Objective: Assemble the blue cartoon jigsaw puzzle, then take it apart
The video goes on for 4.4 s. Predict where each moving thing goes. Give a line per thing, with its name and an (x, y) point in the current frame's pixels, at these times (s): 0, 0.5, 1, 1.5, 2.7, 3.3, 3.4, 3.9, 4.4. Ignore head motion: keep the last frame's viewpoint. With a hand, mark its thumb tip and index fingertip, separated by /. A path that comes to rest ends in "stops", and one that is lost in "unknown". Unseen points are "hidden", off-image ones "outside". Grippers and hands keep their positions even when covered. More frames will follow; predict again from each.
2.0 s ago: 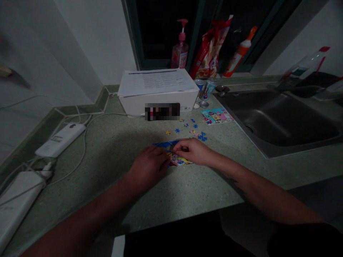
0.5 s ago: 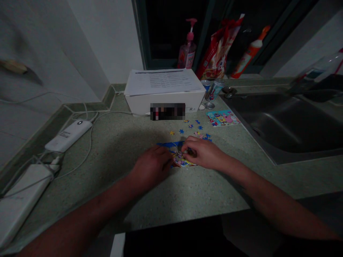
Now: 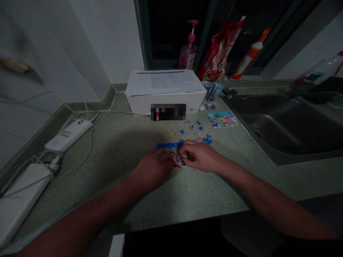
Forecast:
left hand: (174, 166)/(177, 166) (175, 166)/(177, 166) (175, 167)/(177, 166) (176, 169)/(180, 166) (176, 169)/(179, 165) (176, 171)/(181, 165) (178, 170)/(182, 164) (177, 165)/(182, 158) (156, 150)/(160, 144)
right hand: (184, 157)/(182, 157) (185, 158)/(183, 157) (184, 157)/(182, 157) (183, 157)/(182, 158) (184, 156)/(184, 159) (190, 145)/(189, 147) (192, 145)/(190, 147) (204, 132)/(201, 133) (203, 138)/(199, 139)

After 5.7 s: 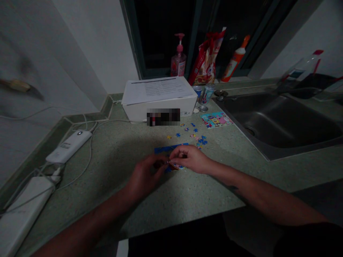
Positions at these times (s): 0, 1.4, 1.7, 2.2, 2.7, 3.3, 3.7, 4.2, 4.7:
pink and blue jigsaw piece: (168, 161) (164, 159) (164, 156) (175, 149) (177, 151) (178, 151) (178, 151) (178, 151) (179, 154)
left hand: (167, 164)/(168, 163) (166, 162)/(164, 161) (165, 158)/(164, 157) (174, 153)/(174, 149) (175, 153)/(176, 150) (176, 154)/(179, 149) (176, 153)/(178, 146) (172, 150)/(174, 145) (177, 170)/(180, 168)
right hand: (168, 162)/(169, 161) (179, 148)/(175, 148) (184, 144)/(180, 144) (181, 149)/(175, 148) (182, 153)/(178, 151) (184, 153)/(180, 152) (182, 155)/(180, 153) (183, 154)/(181, 151) (184, 156)/(182, 155)

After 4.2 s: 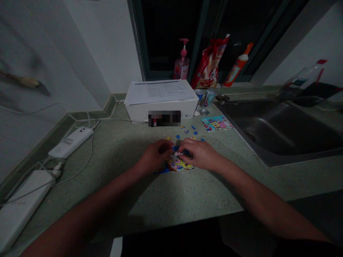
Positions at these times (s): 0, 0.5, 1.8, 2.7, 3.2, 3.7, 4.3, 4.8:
pink and blue jigsaw piece: (176, 153) (178, 155) (171, 160) (174, 154) stops
left hand: (171, 151)/(173, 146) (175, 171)/(177, 169) (172, 163)/(171, 158) (166, 158)/(169, 155) (173, 170)/(176, 168) stops
right hand: (181, 155)/(180, 153) (182, 158)/(181, 157) (174, 166)/(170, 160) (178, 158)/(175, 154) (178, 158)/(176, 154) (178, 158)/(177, 155) (178, 158)/(177, 155) (176, 158)/(176, 159)

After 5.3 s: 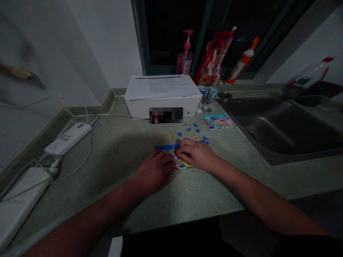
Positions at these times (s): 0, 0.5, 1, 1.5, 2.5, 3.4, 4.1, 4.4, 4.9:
blue jigsaw piece with pink patch: hidden hidden (195, 135) (182, 145) (197, 132) (199, 143) (191, 143) (180, 150) (171, 158)
left hand: (175, 169)/(178, 167) (175, 172)/(179, 165) (175, 170)/(179, 165) (171, 162)/(173, 161) (170, 162)/(175, 159) (170, 163)/(176, 161) (173, 170)/(179, 168) (175, 172)/(180, 170) (170, 161)/(171, 159)
right hand: (179, 153)/(179, 156) (203, 133)/(200, 134) (197, 136)/(196, 135) (185, 145)/(184, 145) (201, 131)/(198, 131) (202, 152)/(196, 146) (192, 145)/(189, 145) (181, 152)/(179, 151) (174, 160)/(174, 160)

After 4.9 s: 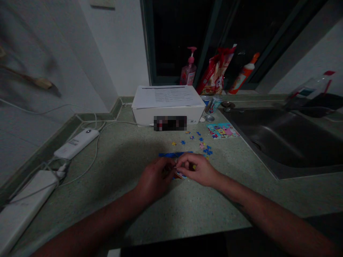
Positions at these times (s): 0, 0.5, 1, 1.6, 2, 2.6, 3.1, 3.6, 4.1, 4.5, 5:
blue jigsaw piece with pink patch: (175, 166) hidden hidden hidden hidden hidden hidden hidden hidden (154, 148) (154, 148)
blue and white jigsaw piece: (191, 138) (191, 138) (191, 138) (191, 138) (191, 138) (192, 137) (192, 138) (193, 138) (191, 142) (174, 164) (175, 164)
left hand: (173, 170)/(174, 167) (168, 164)/(169, 164) (157, 153)/(161, 153) (152, 150)/(156, 150) (151, 150)/(155, 149) (152, 151)/(156, 150) (152, 151)/(156, 150) (153, 151)/(156, 149) (159, 154)/(162, 153) (172, 166)/(173, 167) (173, 166)/(171, 166)
right hand: (177, 169)/(177, 169) (195, 146)/(191, 146) (210, 140)/(206, 140) (208, 143)/(203, 143) (203, 141)/(200, 139) (193, 138)/(192, 137) (194, 139)/(193, 137) (196, 140)/(194, 138) (193, 143)/(193, 143) (176, 166)/(176, 165) (178, 166)/(175, 164)

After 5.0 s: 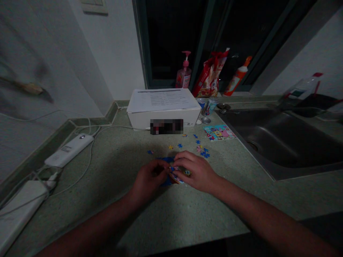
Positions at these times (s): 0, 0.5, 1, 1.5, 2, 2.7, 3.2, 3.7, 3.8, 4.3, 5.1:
blue and white jigsaw piece: (171, 168) (172, 167) (180, 159) (179, 162) (178, 164) (174, 171) (172, 171) (174, 167) (177, 163) (181, 164) (173, 176)
left hand: (170, 171)/(168, 171) (168, 171)/(170, 169) (171, 178)/(175, 176) (174, 182)/(177, 179) (174, 182)/(177, 180) (170, 173)/(169, 174) (169, 173)/(169, 172) (169, 171)/(170, 168) (170, 175)/(173, 170) (176, 186)/(179, 180) (172, 173)/(171, 170)
right hand: (175, 171)/(171, 169) (177, 169)/(174, 167) (183, 161)/(184, 160) (181, 165)/(181, 163) (180, 165)/(180, 163) (177, 174)/(174, 172) (177, 172)/(175, 170) (179, 170)/(176, 166) (182, 164)/(179, 162) (184, 166)/(181, 164) (177, 176)/(174, 174)

